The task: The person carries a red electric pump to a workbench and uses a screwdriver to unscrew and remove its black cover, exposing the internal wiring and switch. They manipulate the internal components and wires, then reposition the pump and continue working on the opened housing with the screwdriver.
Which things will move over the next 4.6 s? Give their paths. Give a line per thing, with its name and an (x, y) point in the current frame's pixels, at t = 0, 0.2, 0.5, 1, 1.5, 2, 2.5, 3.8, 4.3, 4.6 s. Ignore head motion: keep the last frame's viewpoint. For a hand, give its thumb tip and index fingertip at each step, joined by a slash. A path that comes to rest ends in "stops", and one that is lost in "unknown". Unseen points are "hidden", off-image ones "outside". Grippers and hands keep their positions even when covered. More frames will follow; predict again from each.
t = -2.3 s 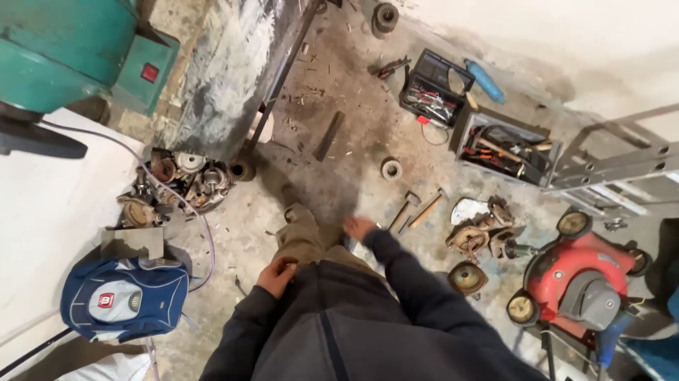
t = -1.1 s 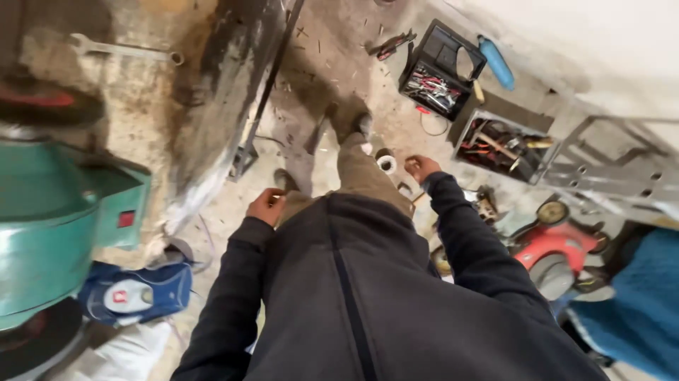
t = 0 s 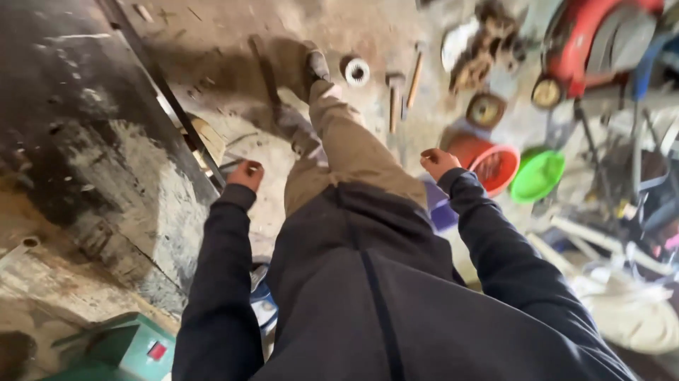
long dark metal bar: (265, 72) (265, 72) (265, 72) (256, 115) (259, 95) (385, 59) hidden hidden hidden hidden
short sledgehammer with wooden handle: (395, 97) (395, 97) (395, 97) (395, 97) (398, 113) (394, 109) (381, 114) (381, 114) hidden hidden
small flat metal chisel: (404, 108) (404, 108) (404, 108) (404, 108) (404, 108) (404, 108) (407, 119) (409, 202) (418, 279) (439, 295)
left hand: (264, 168)/(259, 165) (265, 162)/(260, 160) (285, 146)/(280, 146) (281, 138)/(264, 131) (288, 115)/(285, 112) (417, 54)/(415, 50) (404, 58)/(402, 55) (394, 191)/(404, 172) (409, 287)/(400, 292) (439, 326)/(435, 342)
right hand: (421, 159)/(422, 154) (414, 200)/(415, 194) (420, 187)/(418, 184) (409, 138)/(414, 136) (394, 132)/(400, 131) (391, 132)/(393, 132) (395, 135)/(397, 137) (410, 205)/(383, 203) (424, 257)/(396, 250) (417, 239)/(398, 238)

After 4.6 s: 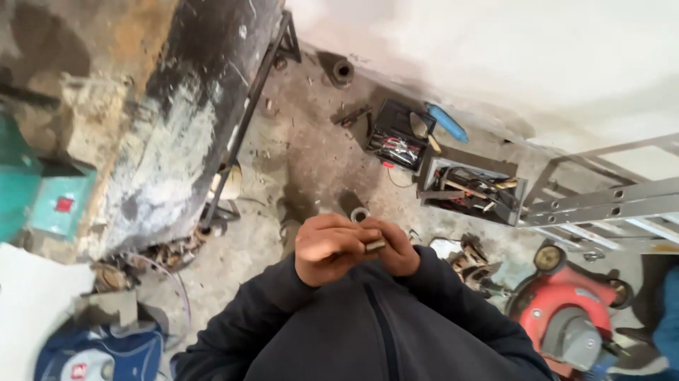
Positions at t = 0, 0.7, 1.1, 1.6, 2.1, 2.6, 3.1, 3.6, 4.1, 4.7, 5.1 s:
small flat metal chisel: (373, 244) (270, 165) (188, 107) outside outside outside stops
red electric pump with black cover: hidden hidden outside outside outside outside outside outside (120, 24) (148, 46) (157, 34)
left hand: (363, 245)/(355, 239) (242, 157)/(246, 135) (151, 108)/(139, 73) (136, 71)/(104, 62) (119, 87)/(92, 89) (96, 66)/(76, 70) (99, 61)/(80, 63) (102, 59)/(83, 59) (47, 6)/(19, 12) (59, 29)/(45, 34) (51, 7)/(18, 15)
right hand: (375, 236)/(360, 227) (288, 185)/(281, 188) (198, 128)/(201, 124) outside outside outside outside outside outside (77, 8)/(72, 10) outside

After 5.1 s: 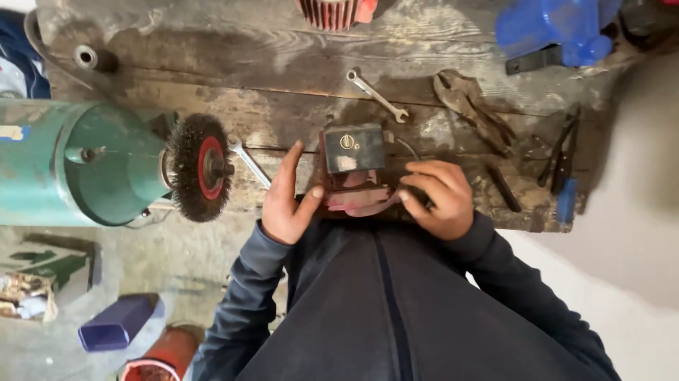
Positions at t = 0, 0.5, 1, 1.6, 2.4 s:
red electric pump with black cover: (355, 173) (354, 184) (349, 190) (332, 176) (314, 164)
left hand: (313, 184)/(293, 146) (366, 177)/(329, 106) (343, 121)/(349, 107) (338, 116)/(337, 88) (374, 150)/(377, 118)
right hand: (400, 193)/(404, 180) (400, 156)/(400, 141) (433, 176)/(421, 158) (460, 185)/(454, 174) (463, 216)/(470, 199)

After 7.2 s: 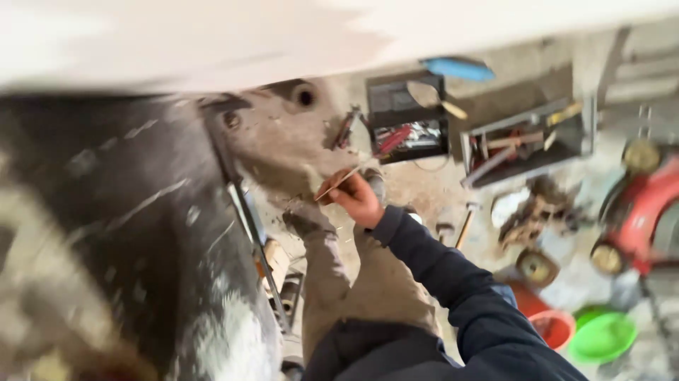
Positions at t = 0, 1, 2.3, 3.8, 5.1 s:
red-handled screwdriver: (345, 178) outside outside outside outside
left hand: (115, 345)/(59, 351) outside outside outside outside
right hand: (334, 198)/(333, 190) outside outside outside outside

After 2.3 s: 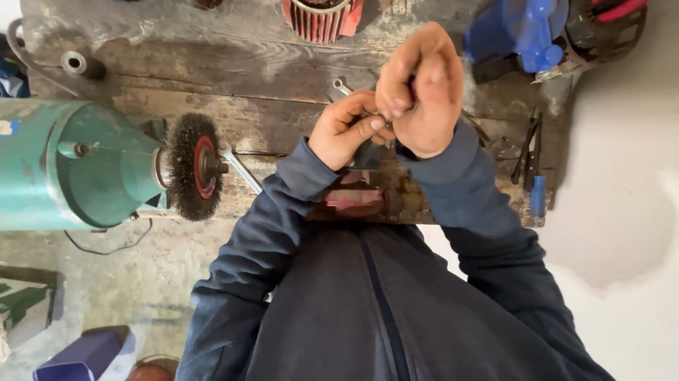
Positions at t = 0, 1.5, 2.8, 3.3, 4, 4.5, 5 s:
red-handled screwdriver: (401, 106) (389, 100) (404, 91) (391, 127) (386, 129) (383, 130) (392, 123)
left hand: (378, 120)/(387, 111) (375, 135)/(380, 127) (377, 132)/(378, 128) (373, 134)/(377, 132) (371, 138)/(375, 135) (371, 134)/(363, 127) (376, 140)/(370, 125)
right hand: (432, 73)/(400, 62) (403, 103)/(396, 109) (400, 114)/(414, 83) (389, 125)/(412, 89) (406, 115)/(406, 94) (394, 116)/(404, 95) (385, 126)/(404, 73)

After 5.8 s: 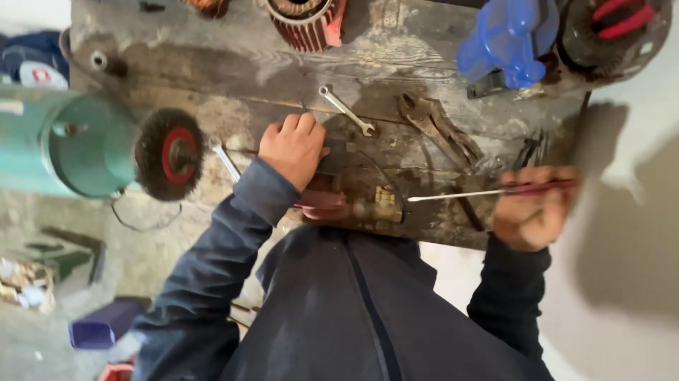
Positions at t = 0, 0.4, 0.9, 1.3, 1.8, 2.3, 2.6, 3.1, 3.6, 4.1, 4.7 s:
red electric pump with black cover: (324, 183) (332, 189) (326, 184) (325, 184) (329, 189) (327, 176) (322, 172) (319, 174) (320, 173) (318, 171) (318, 167)
left hand: (326, 150)/(317, 139) (336, 137)/(315, 140) (341, 146)/(321, 145) (331, 147)/(323, 143) (338, 145)/(316, 146) (319, 133)/(309, 139) (253, 139)/(267, 145) (283, 152)/(285, 147) (289, 152)/(287, 135) (294, 149)/(292, 127) (293, 177)/(278, 143)
right hand: (539, 191)/(548, 172) (379, 186)/(379, 157) (356, 149)/(360, 138) (355, 152)/(356, 154) (358, 158)/(365, 141) (354, 167)/(361, 156) (356, 142)/(362, 137) (352, 163)/(357, 149) (349, 149)/(358, 159) (351, 145)/(358, 149) (338, 172)/(346, 119)

